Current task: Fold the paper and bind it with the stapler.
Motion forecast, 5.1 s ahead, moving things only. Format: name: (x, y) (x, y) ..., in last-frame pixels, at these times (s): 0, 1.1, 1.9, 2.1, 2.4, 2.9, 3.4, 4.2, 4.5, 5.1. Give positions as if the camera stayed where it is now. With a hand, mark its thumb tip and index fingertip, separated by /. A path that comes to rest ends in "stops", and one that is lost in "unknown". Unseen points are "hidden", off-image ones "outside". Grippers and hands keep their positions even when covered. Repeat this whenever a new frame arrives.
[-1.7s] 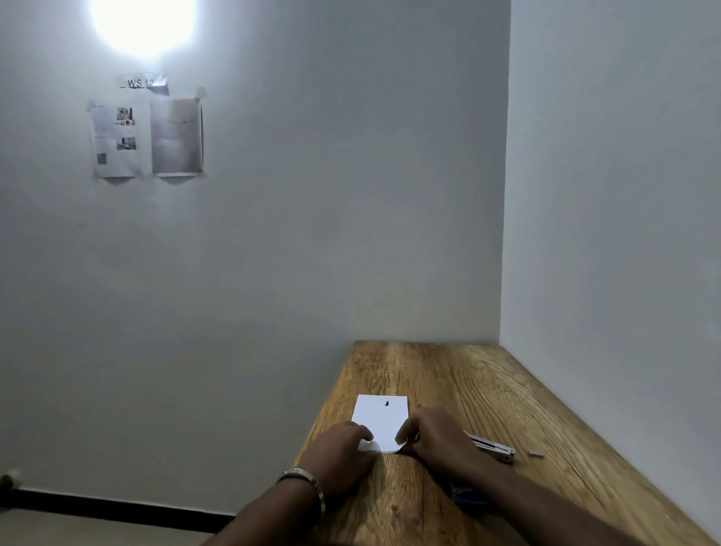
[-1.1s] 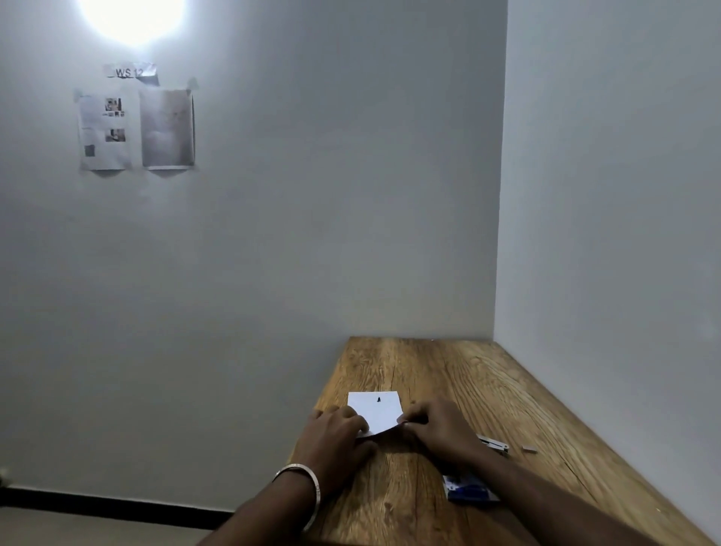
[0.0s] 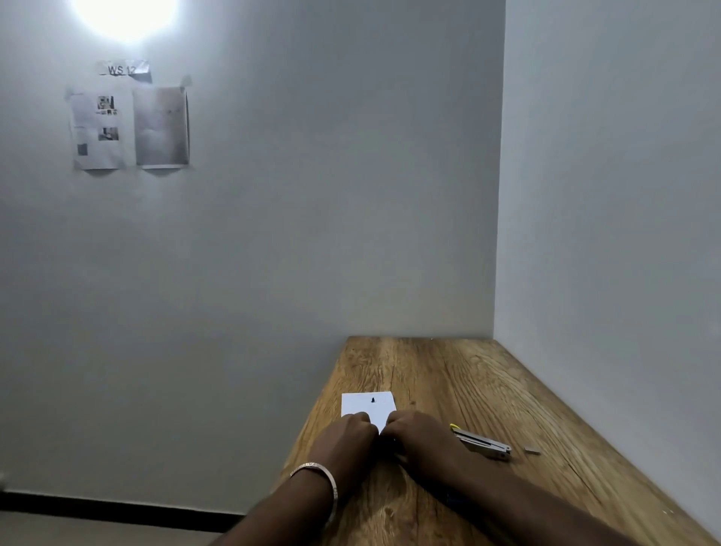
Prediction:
left hand: (370, 436)/(372, 429) (346, 422)/(346, 427) (350, 428)/(345, 431) (353, 430)/(348, 425) (353, 433)/(338, 428) (351, 429)/(339, 420) (360, 429)/(365, 426) (346, 433)/(360, 427) stops
right hand: (386, 441)/(379, 435) (400, 426)/(402, 425) (401, 427)/(407, 421) (400, 428)/(406, 422) (405, 429)/(406, 421) (401, 424)/(402, 416) (395, 432)/(395, 431) (406, 434)/(405, 437) (409, 436)/(402, 431) (403, 427)/(405, 421)

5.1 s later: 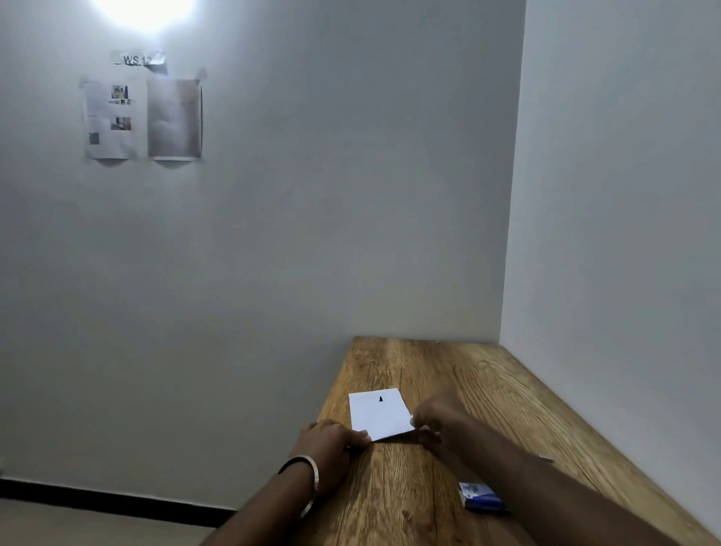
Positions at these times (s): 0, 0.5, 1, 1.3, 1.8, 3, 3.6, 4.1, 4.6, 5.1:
silver and yellow stapler: (513, 447) (513, 447) (504, 447) (499, 446) (491, 446) (430, 429) (423, 424) (423, 428) (424, 422) (472, 429)
left hand: (357, 436)/(373, 428) (352, 437)/(369, 427) (371, 418)/(358, 422) (375, 437)/(360, 433) (379, 436)/(367, 433) (372, 427)/(361, 423) (377, 428)/(366, 422) (381, 429)/(368, 423) (377, 427)/(366, 422) (375, 427)/(362, 419)
right hand: (415, 429)/(417, 424) (414, 435)/(419, 425) (421, 421)/(421, 414) (429, 421)/(429, 414) (469, 446)/(476, 444) (411, 397)/(410, 427) (391, 399)/(396, 421) (390, 406)/(398, 427) (403, 391)/(401, 421) (462, 436)/(458, 431)

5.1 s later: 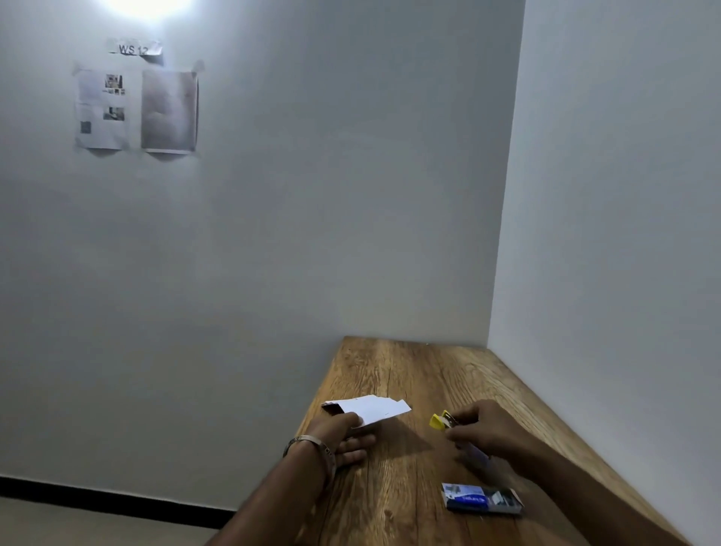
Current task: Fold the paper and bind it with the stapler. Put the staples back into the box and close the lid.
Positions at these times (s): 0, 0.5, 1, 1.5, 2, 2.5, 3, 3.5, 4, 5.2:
white paper: (368, 409) (368, 410) (369, 414) (362, 423) (363, 420) (361, 392) (363, 362) (363, 350) stops
silver and yellow stapler: (457, 431) (465, 447) stops
left hand: (362, 427)/(349, 419) (361, 428)/(345, 419) (362, 432)/(349, 423) (345, 434)/(338, 422) (333, 433)/(341, 434) (345, 410)/(341, 412) (352, 374)/(345, 374) (353, 362)/(345, 361) (352, 360)/(345, 360) (382, 437)/(368, 425)
right hand: (447, 437)/(444, 432) (459, 461)/(459, 452) (405, 422)/(401, 414) (390, 441)/(384, 440) (395, 447)/(402, 466) (381, 419)/(386, 432) (376, 381)/(379, 391) (374, 366)/(374, 365) (374, 364)/(374, 356) (388, 429)/(402, 446)

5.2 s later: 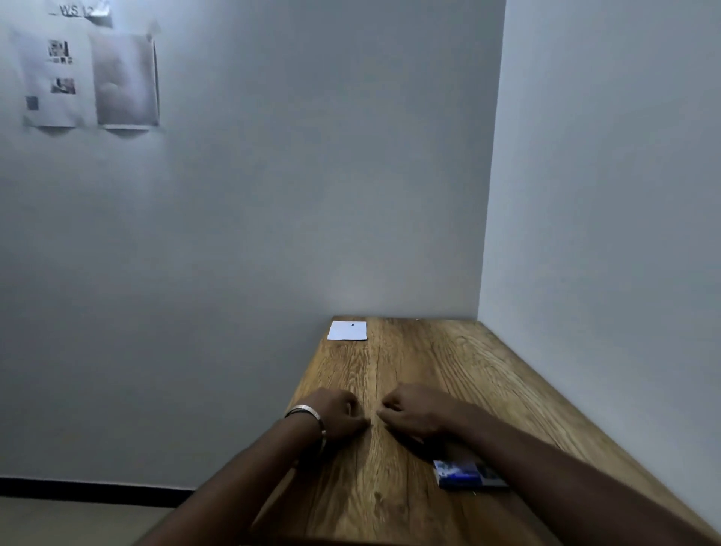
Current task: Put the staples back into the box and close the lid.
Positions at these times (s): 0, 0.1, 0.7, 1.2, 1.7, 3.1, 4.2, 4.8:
small strip of staples: (522, 434) (522, 434) (522, 434) (522, 434) (522, 435) (518, 465) hidden hidden
left hand: (372, 418)/(357, 406) (374, 430)/(361, 412) (413, 460)/(404, 431) (450, 481)/(445, 445) (465, 493)/(450, 463) (457, 487)/(444, 464) stops
right hand: (377, 410)/(393, 426) (383, 418)/(398, 436) (417, 417)/(408, 401) (528, 424)/(519, 403) (525, 433)/(519, 429) (520, 469)/(513, 463) (522, 484)/(510, 467) (496, 481)/(489, 469)

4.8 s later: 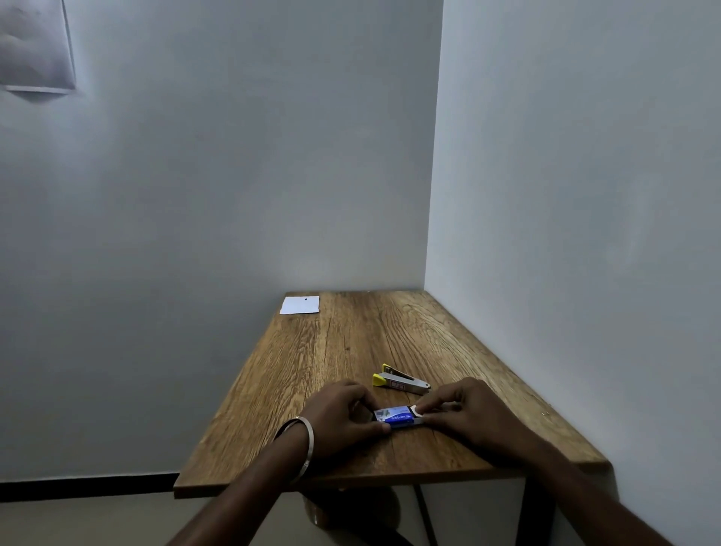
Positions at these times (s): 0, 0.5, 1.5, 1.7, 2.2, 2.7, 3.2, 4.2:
silver and yellow stapler: (401, 381) (401, 381) (399, 379) (397, 379) (393, 372) (393, 372) (396, 373) (398, 336)
blue staple box: (395, 417) (394, 417) (395, 422) (395, 422) (398, 419) (396, 368) (395, 369) (398, 339)
left hand: (388, 423)/(378, 406) (387, 425)/(378, 408) (381, 380)/(386, 359) (378, 381)/(380, 363) (392, 412)/(387, 392) (393, 369)/(394, 353) (388, 367)/(389, 358) (391, 335)/(393, 326)
right hand: (420, 417)/(415, 409) (411, 420)/(403, 397) (409, 384)/(407, 378) (409, 379)/(401, 372) (408, 418)/(401, 388) (408, 371)/(406, 358) (404, 372)/(399, 355) (410, 337)/(400, 330)

